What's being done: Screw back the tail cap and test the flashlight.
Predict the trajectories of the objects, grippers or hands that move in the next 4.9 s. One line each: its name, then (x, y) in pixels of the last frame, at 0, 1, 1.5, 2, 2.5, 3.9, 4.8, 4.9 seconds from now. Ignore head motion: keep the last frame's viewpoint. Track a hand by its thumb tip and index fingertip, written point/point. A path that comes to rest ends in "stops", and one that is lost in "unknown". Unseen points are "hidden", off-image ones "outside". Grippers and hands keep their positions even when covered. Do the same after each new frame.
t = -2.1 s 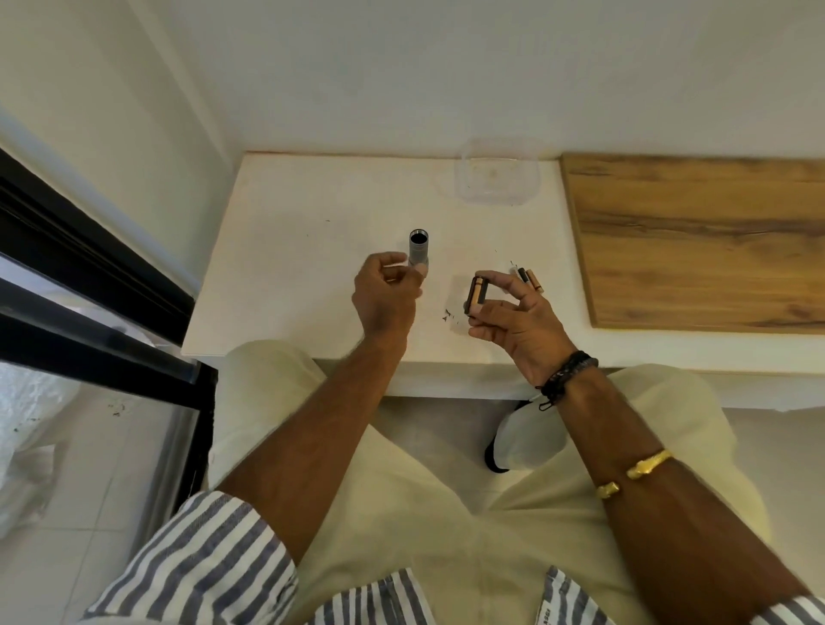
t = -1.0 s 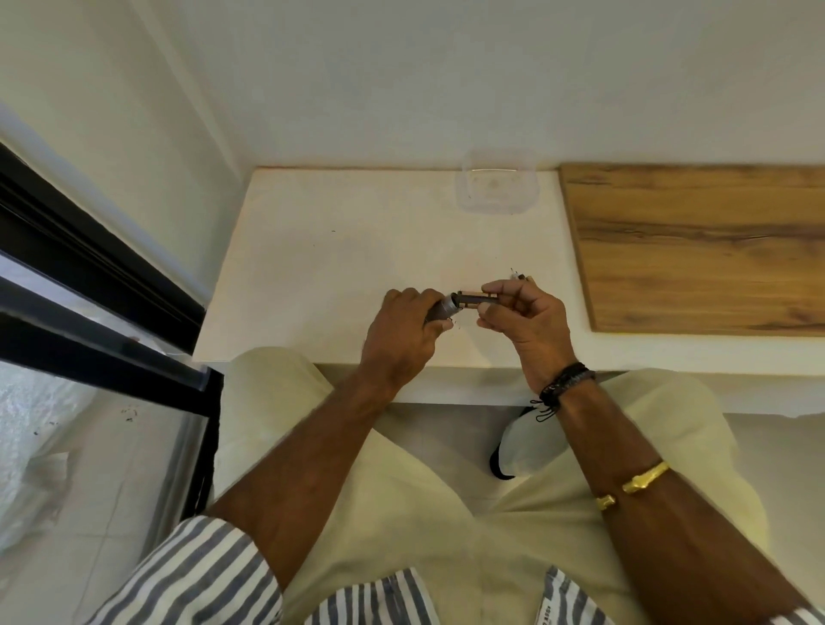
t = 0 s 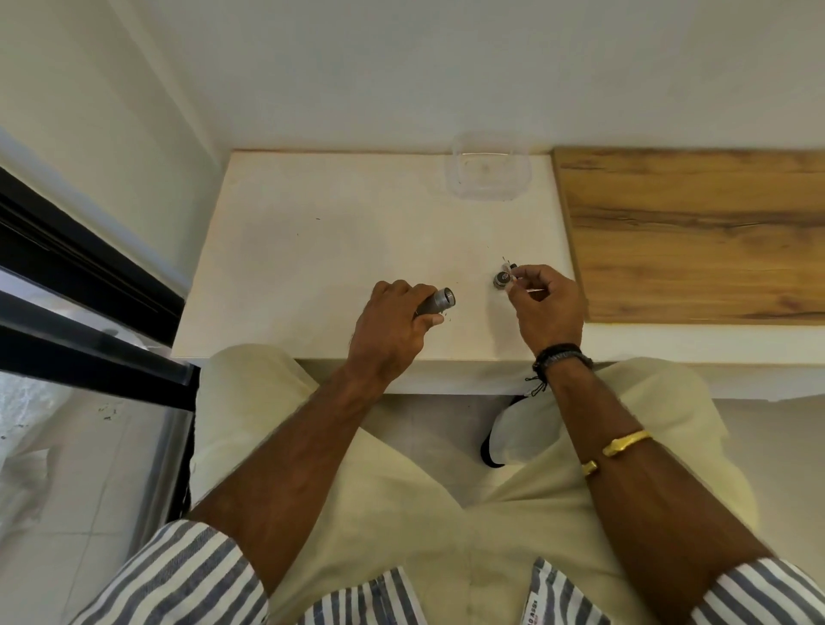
silver flashlight tail cap: (501, 280) (483, 282) (453, 306) (449, 317) stops
left hand: (436, 310)/(432, 291) (426, 314)/(421, 294) (425, 320)/(425, 298) stops
right hand: (514, 283)/(512, 273) (479, 286)/(481, 274) (451, 316)/(451, 293) (452, 325)/(446, 302) (446, 298)/(453, 323) (444, 311)/(448, 308) (446, 305)/(457, 319) (443, 310)/(451, 302)

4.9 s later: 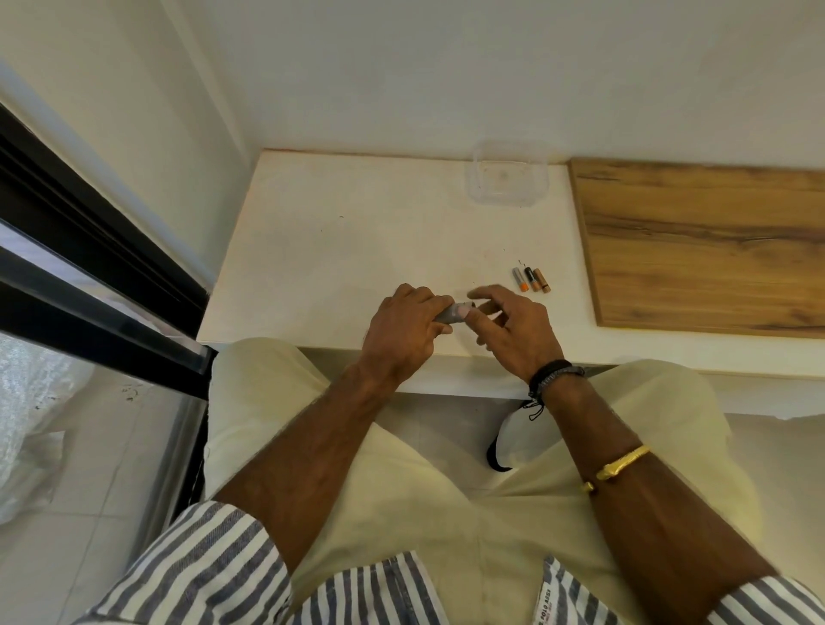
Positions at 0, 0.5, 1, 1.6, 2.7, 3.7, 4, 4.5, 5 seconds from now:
silver flashlight body: (442, 316) (443, 315) (443, 315) (442, 315) (449, 304) (506, 307) (505, 307) (508, 302) (511, 272)
silver flashlight tail cap: (468, 311) (469, 311) (469, 310) (470, 310) (474, 297) (548, 299) (547, 301) (550, 294) (520, 268)
left hand: (446, 319)/(447, 302) (450, 319)/(450, 302) (448, 320)/(448, 303) (448, 320)/(449, 305) (456, 311)/(453, 294) (362, 256)/(418, 269) (361, 256)/(418, 270) (364, 253)/(422, 270) (357, 257)/(409, 268)
right hand: (462, 305)/(470, 299) (469, 301)/(476, 312) (469, 318)/(467, 299) (467, 321)/(466, 298) (467, 298)/(471, 285) (544, 293)/(533, 287) (540, 294)/(533, 288) (549, 287)/(535, 283) (491, 273)/(502, 257)

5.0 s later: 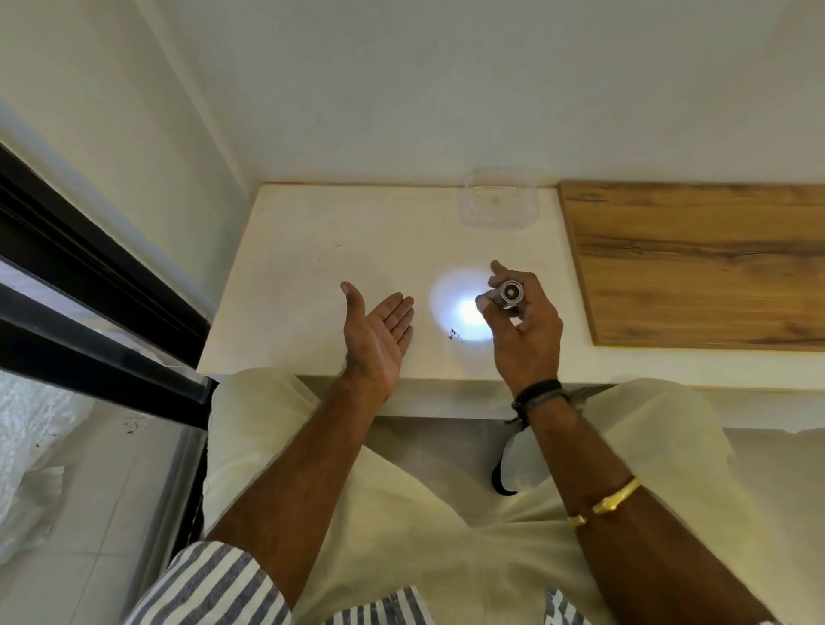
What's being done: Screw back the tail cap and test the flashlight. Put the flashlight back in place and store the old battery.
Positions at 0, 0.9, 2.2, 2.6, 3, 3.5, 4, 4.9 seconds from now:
silver flashlight body: (503, 296) (529, 283) (531, 324) (504, 327) (469, 319) (444, 274) (419, 200) (410, 171)
silver flashlight tail cap: (512, 292) (571, 291) (575, 317) (526, 309) (483, 302) (451, 257) (423, 185) (410, 154)
left hand: (352, 286)/(404, 294) (348, 286)/(400, 293) (360, 287)/(412, 300) (456, 332)/(442, 309) (465, 344)/(453, 317) (441, 300)/(434, 280) (420, 225)/(416, 211) (411, 189)/(409, 176)
right hand: (483, 298)/(493, 282) (536, 282)/(542, 271) (569, 311)/(553, 307) (517, 292)/(513, 294) (462, 304)/(458, 292) (440, 284)/(448, 263) (415, 208)/(424, 190) (407, 178)/(412, 158)

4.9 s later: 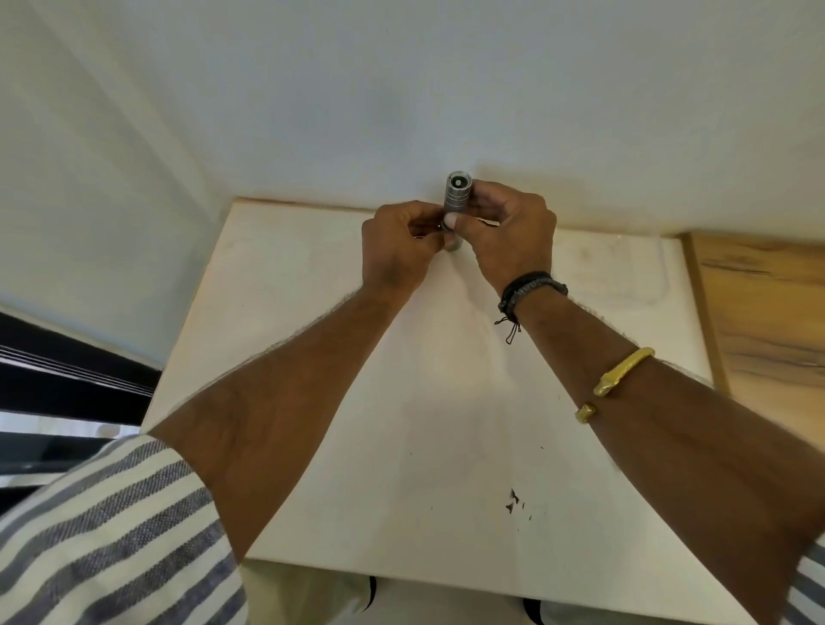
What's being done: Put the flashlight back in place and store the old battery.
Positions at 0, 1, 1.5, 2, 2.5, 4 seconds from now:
gray and orange battery: (626, 470) (626, 470) (626, 470) (624, 459) (604, 464) (566, 288)
black and copper battery: (640, 457) (640, 457) (640, 457) (640, 457) (675, 475) (625, 248)
copper-colored battery: (654, 457) (654, 457) (654, 457) (653, 453) (635, 454) (594, 275)
left hand: (454, 235)/(452, 213) (463, 268)/(455, 245) (588, 427)/(585, 394) (605, 460)/(619, 428) (586, 453)/(591, 441) (565, 252)/(562, 245)
right hand: (450, 222)/(460, 187) (514, 238)/(521, 226) (657, 404)/(663, 396) (657, 448)/(675, 439) (636, 452)/(638, 445) (639, 262)/(623, 245)

